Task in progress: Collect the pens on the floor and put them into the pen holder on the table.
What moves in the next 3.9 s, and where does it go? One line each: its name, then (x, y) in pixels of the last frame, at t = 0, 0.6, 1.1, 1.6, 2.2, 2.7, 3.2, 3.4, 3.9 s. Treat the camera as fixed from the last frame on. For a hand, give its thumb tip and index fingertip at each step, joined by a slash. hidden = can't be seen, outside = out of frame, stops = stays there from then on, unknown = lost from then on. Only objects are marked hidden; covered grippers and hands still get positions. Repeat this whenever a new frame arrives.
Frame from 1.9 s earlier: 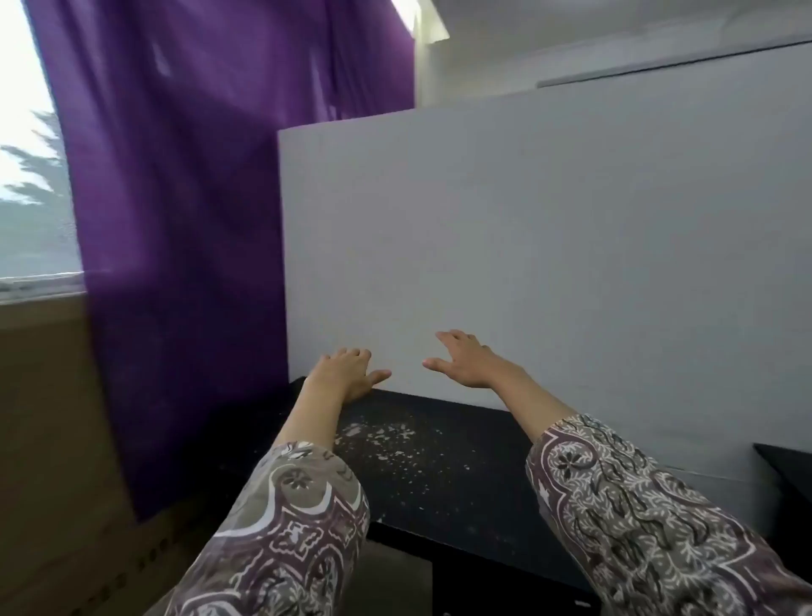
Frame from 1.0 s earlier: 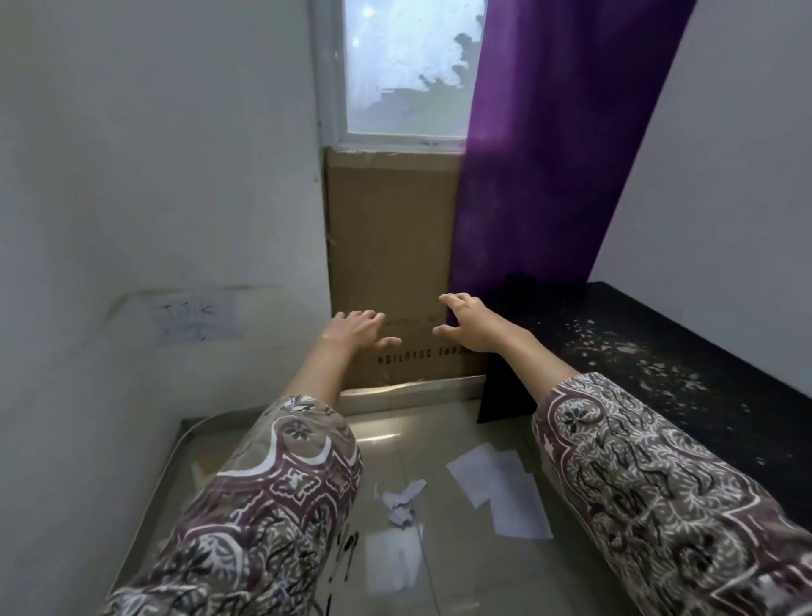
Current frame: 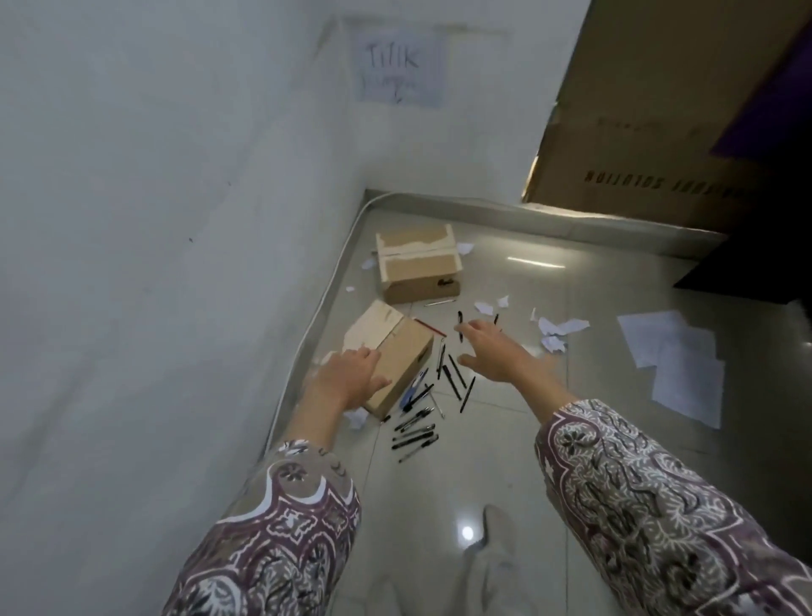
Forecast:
bunch of black capped pens: (415, 442) (415, 442) (415, 442) (419, 446) (412, 436) (406, 426) (416, 431) (419, 433) (428, 413)
left hand: (389, 375)/(375, 361) (422, 436)/(410, 426) (420, 466)/(418, 456) (417, 450)/(422, 442) (402, 440)/(407, 435) (403, 426)/(409, 425) (418, 429)/(413, 424) (414, 431)/(414, 423) (432, 409)/(433, 412)
right hand: (459, 356)/(456, 323) (435, 412)/(429, 394) (428, 429)/(417, 416) (442, 420)/(433, 409) (447, 409)/(436, 405) (454, 410)/(450, 411) (446, 404)/(443, 404) (443, 406)/(441, 403) (438, 397)/(437, 400)

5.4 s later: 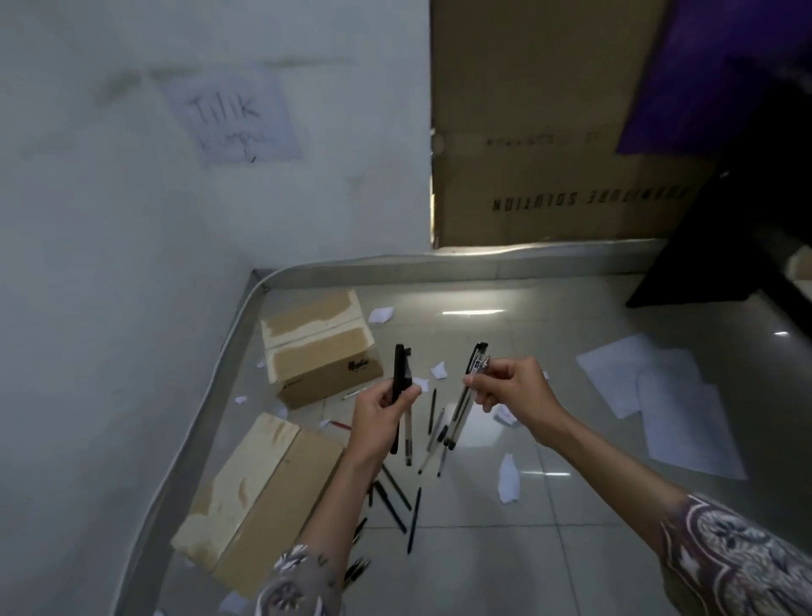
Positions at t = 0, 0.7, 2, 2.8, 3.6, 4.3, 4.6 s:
bunch of black capped pens: (402, 394) outside outside outside hidden hidden hidden
bunch of clear-barrelled pens: (466, 394) outside outside outside hidden hidden hidden
left hand: (423, 386)/(425, 391) outside outside outside outside (527, 92)/(498, 94) (433, 238)/(411, 237)
right hand: (468, 380)/(469, 386) outside outside outside outside (624, 46)/(614, 43) (517, 183)/(508, 181)

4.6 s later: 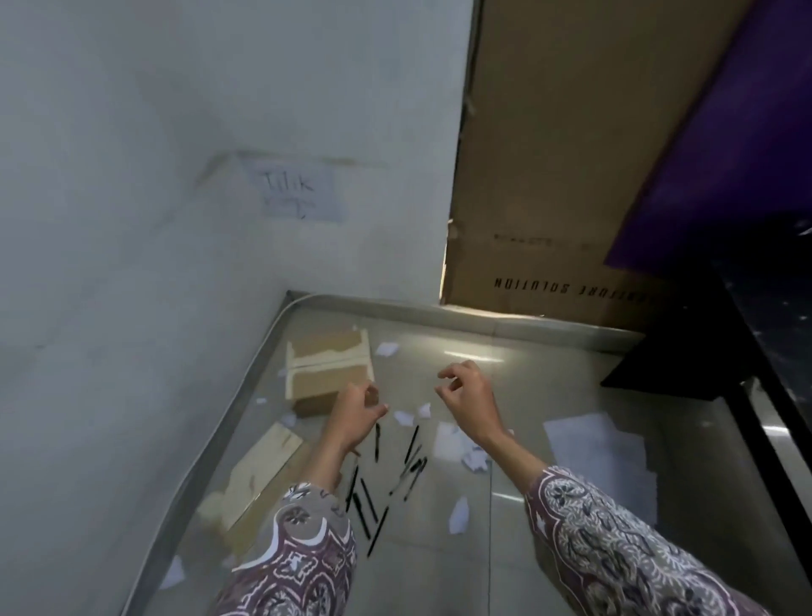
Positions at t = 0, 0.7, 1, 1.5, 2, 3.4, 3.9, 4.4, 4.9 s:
bunch of black silver-tipped pens: hidden (321, 569) (321, 569) (321, 569) (312, 582) (289, 587) (285, 602) (309, 580) (346, 508)
pair of black pens: (377, 531) (377, 531) (377, 531) (377, 531) (380, 528) (322, 534) (313, 541) (336, 517) (373, 483)
left hand: (387, 402)/(378, 392) (302, 552)/(297, 551) (313, 577)/(310, 571) (307, 567)/(313, 563) (312, 576)/(322, 558) (287, 569)/(296, 570) (285, 585)/(293, 587) (307, 566)/(315, 564) (347, 496)/(350, 494)
right hand: (441, 382)/(439, 373) (347, 533)/(349, 527) (353, 545)/(354, 541) (362, 520)/(361, 517) (380, 519)/(380, 518) (323, 549)/(320, 547) (317, 554)/(313, 547) (336, 541)/(335, 535) (363, 500)/(367, 506)

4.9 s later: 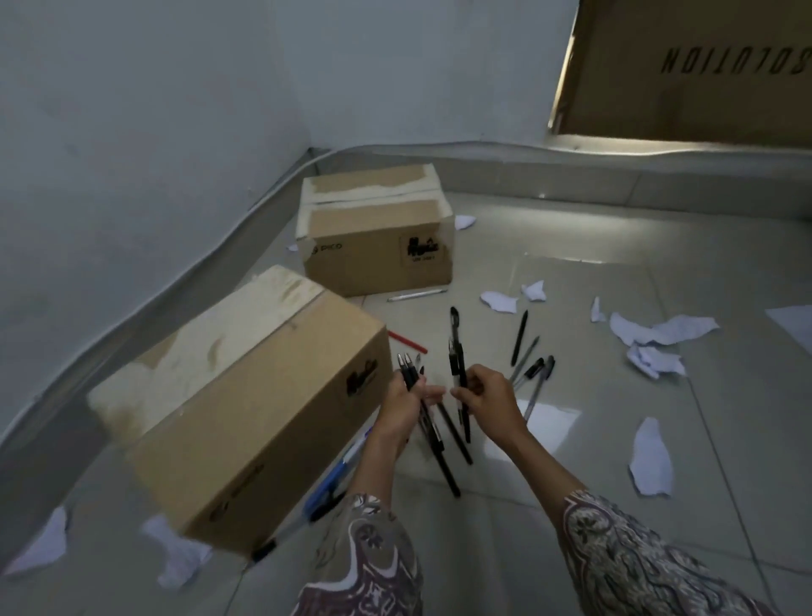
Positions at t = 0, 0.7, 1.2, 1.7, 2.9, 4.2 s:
bunch of black silver-tipped pens: (417, 400) outside hidden hidden hidden hidden
pair of black pens: (459, 381) (791, 25) hidden hidden hidden hidden
left hand: (420, 377)/(425, 377) outside unknown
right hand: (453, 389)/(466, 395) outside unknown

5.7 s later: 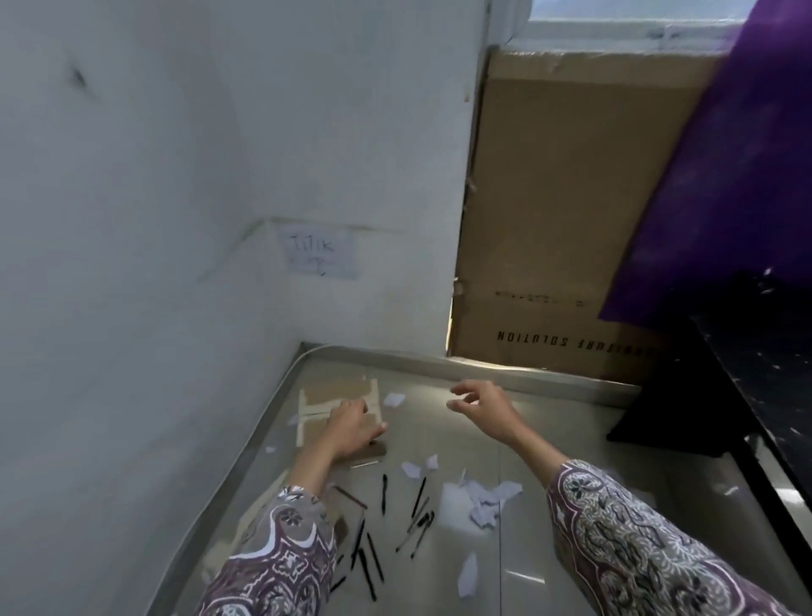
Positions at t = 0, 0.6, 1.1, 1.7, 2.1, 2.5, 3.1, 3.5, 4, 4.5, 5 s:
pair of thick and thin black pens: (370, 566) (370, 566) (370, 566) (370, 566) (370, 566) (367, 565) (347, 579) (350, 582) (337, 589) (335, 590) (341, 585)
left hand: (384, 422)/(367, 411) (275, 553)/(266, 544) outside (348, 598)/(343, 596) (369, 567)/(361, 562) (363, 567)/(362, 568) (345, 576)/(348, 580) (350, 574)/(354, 581) (337, 579)/(344, 579) (334, 580)/(340, 583) (342, 574)/(347, 579)
right hand: (447, 400)/(451, 388) (343, 517)/(349, 502) (338, 591)/(340, 578) (380, 584)/(379, 573) (385, 565)/(386, 553) (381, 558)/(385, 551) (367, 563)/(373, 566) (349, 587)/(354, 592) (347, 572)/(353, 576) (354, 554)/(360, 550) (356, 537)/(361, 541)

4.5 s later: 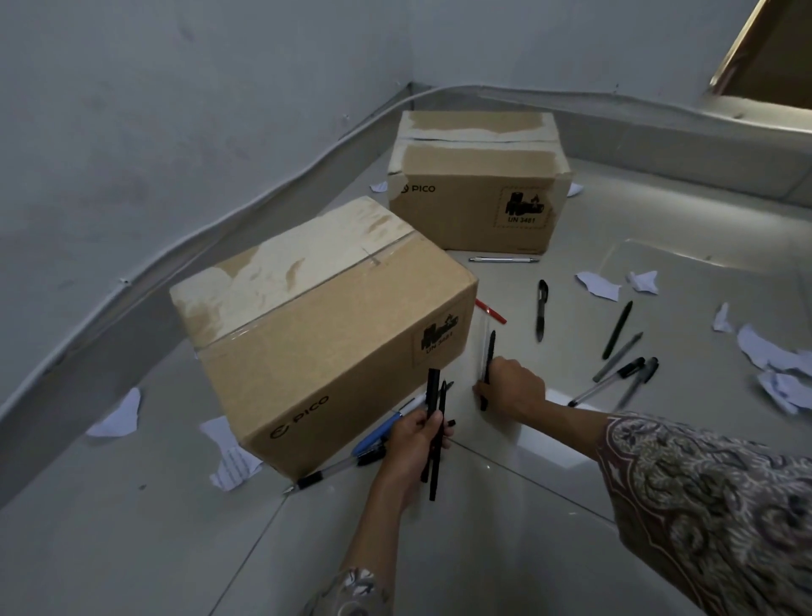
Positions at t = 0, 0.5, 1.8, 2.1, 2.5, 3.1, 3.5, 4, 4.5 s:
pair of thick and thin black pens: (435, 432) (450, 425) (543, 303) (762, 78) hidden hidden hidden hidden hidden
pair of black and clear pens: (486, 367) (488, 341) (602, 244) outside hidden hidden hidden hidden hidden
left hand: (438, 412)/(450, 419) (456, 405)/(468, 416) (567, 285)/(571, 289) outside unknown
right hand: (478, 383)/(492, 381) (487, 355)/(495, 366) (609, 277)/(596, 275) outside unknown

